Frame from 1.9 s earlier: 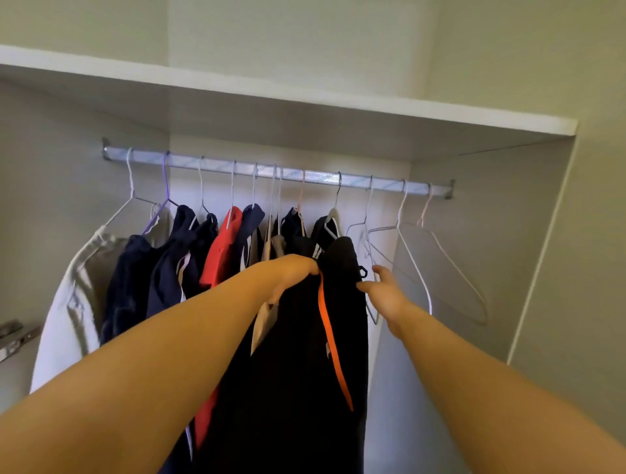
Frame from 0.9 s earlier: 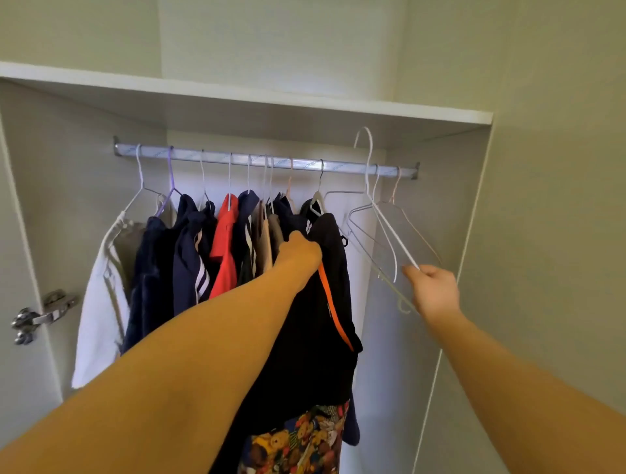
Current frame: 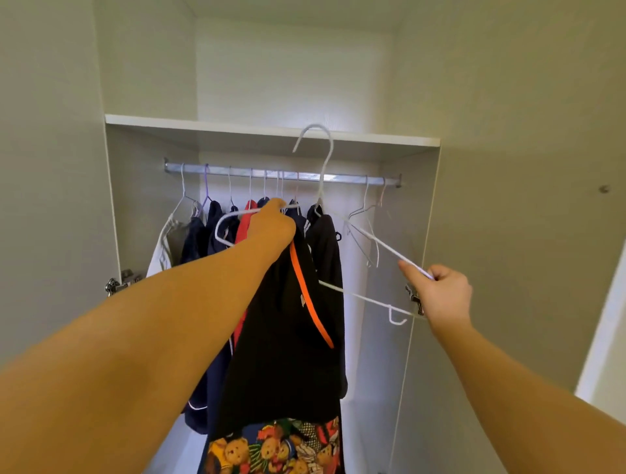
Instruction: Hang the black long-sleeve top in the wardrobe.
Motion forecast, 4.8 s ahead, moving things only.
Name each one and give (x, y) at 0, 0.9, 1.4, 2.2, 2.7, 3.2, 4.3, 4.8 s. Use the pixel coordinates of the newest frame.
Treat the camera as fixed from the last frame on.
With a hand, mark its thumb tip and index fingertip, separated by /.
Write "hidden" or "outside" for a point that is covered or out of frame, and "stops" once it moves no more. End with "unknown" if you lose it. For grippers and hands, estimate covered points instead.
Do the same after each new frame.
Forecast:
black long-sleeve top with teddy-print sleeve: (284, 362) (282, 399) (285, 422) (208, 409) (245, 413) (289, 434) (259, 418) (255, 400)
white wire hanger: (328, 249) (320, 308) (362, 350) (368, 353) (370, 373) (358, 363) (331, 262) (304, 225)
left hand: (279, 220)/(290, 211) (294, 267)/(296, 263) (275, 271)/(276, 271) (234, 252)/(231, 259) (266, 266)/(268, 269) (333, 297)/(339, 295) (297, 238)/(276, 259) (264, 206)/(248, 231)
right hand: (400, 262)/(426, 287) (322, 252)/(325, 266) (365, 288)/(366, 305) (384, 294)/(388, 314) (376, 310)/(377, 335) (357, 299)/(354, 320) (285, 299)/(289, 304) (297, 365)/(307, 362)

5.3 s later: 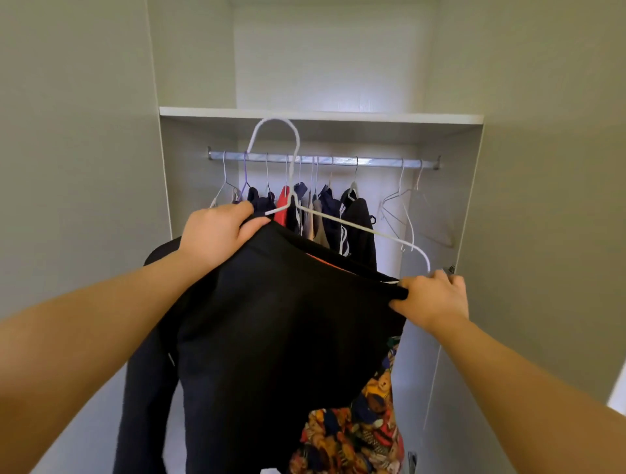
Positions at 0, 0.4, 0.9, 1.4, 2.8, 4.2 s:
black long-sleeve top with teddy-print sleeve: (274, 357) (275, 356) (282, 366) (277, 354) (288, 360) (290, 353)
white wire hanger: (298, 225) (291, 229) (292, 233) (274, 227) (286, 225) (279, 220)
left hand: (270, 212)/(242, 224) (263, 223)/(230, 235) (263, 229)/(240, 243) (247, 225)/(228, 244) (263, 199)/(262, 226) (262, 190)/(246, 214)
right hand: (390, 292)/(391, 286) (404, 281)/(411, 286) (413, 287)/(416, 287) (401, 283)/(405, 259) (398, 253)/(375, 260) (402, 303)/(391, 291)

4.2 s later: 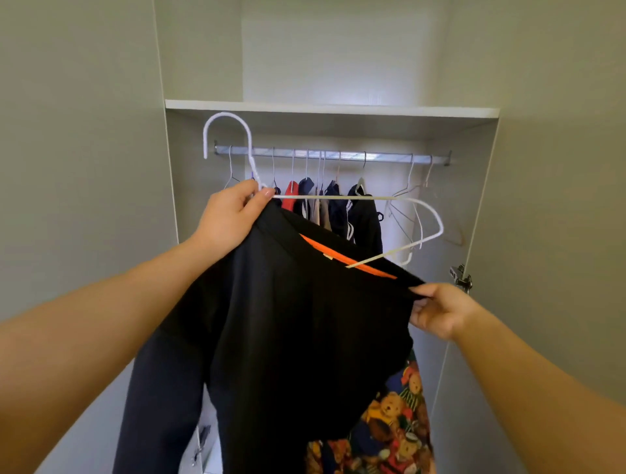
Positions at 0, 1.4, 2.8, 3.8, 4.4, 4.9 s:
black long-sleeve top with teddy-print sleeve: (293, 352) (273, 374) (271, 372) (326, 402) (438, 408) (416, 334)
white wire hanger: (284, 215) (290, 253) (292, 223) (358, 271) (441, 299) (419, 252)
left hand: (267, 185)/(250, 209) (285, 236)/(270, 238) (274, 215)/(256, 228) (340, 262)/(327, 271) (359, 262)/(357, 272) (359, 245)/(358, 252)
right hand: (409, 302)/(398, 290) (356, 256)/(355, 251) (413, 303)/(417, 279) (402, 286)/(425, 318) (479, 330)/(471, 339) (438, 268)/(428, 276)

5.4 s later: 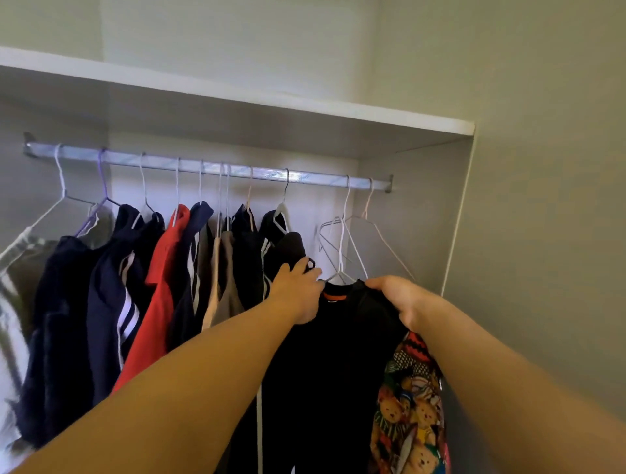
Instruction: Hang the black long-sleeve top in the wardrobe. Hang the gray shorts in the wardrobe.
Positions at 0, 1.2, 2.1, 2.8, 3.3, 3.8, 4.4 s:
black long-sleeve top with teddy-print sleeve: (337, 381) (311, 296) (300, 320) (313, 385) stops
white wire hanger: (340, 277) (315, 218) (303, 219) (300, 227) stops
left hand: (316, 300)/(324, 276) (288, 255)/(292, 245) (282, 261)/(280, 249) outside unknown
right hand: (364, 285)/(357, 295) (322, 239)/(320, 240) (308, 250)/(316, 241) outside unknown

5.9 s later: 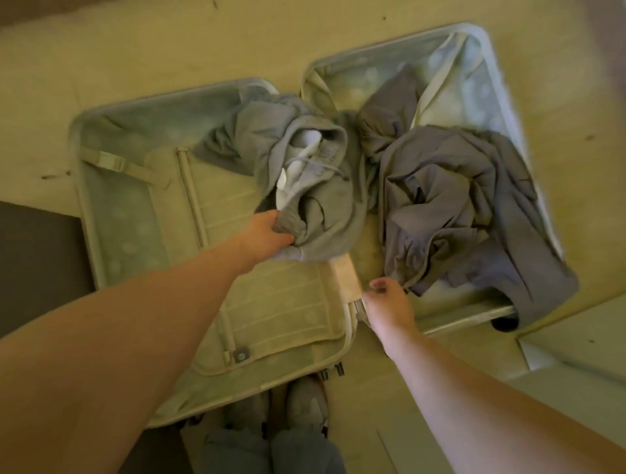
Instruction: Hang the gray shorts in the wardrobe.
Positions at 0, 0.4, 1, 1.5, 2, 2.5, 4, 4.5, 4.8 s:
gray shorts: (298, 181) (258, 209) hidden hidden hidden hidden hidden hidden hidden
left hand: (291, 238)/(294, 232) (297, 281)/(282, 294) unknown
right hand: (368, 289)/(366, 284) (280, 197)/(300, 204) unknown

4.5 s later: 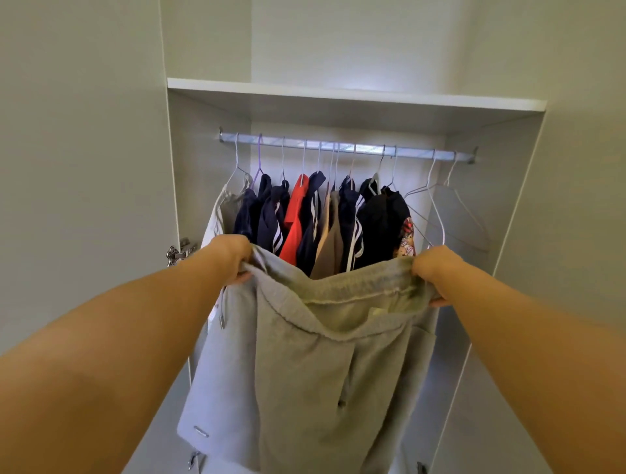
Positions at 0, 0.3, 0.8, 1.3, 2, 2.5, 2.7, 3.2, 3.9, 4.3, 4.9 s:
gray shorts: (313, 371) (330, 340) (372, 308) (377, 295) (363, 278) (348, 264) (354, 259) (363, 273) (362, 341) (293, 374) (146, 360)
white wire hanger: (425, 207) (425, 207) (425, 207) (425, 207) (425, 207) (421, 204) (421, 203) (432, 195) (420, 210) (367, 284) (301, 281)
right hand: (419, 261)/(423, 263) (435, 255)/(433, 252) (447, 226)/(440, 227) (453, 204)/(439, 201) (441, 222)/(446, 227) (433, 224)/(440, 225) (434, 215)/(436, 218) (465, 215)/(459, 222) (540, 260)/(572, 282) (363, 199)/(361, 224) (340, 226)/(328, 242)

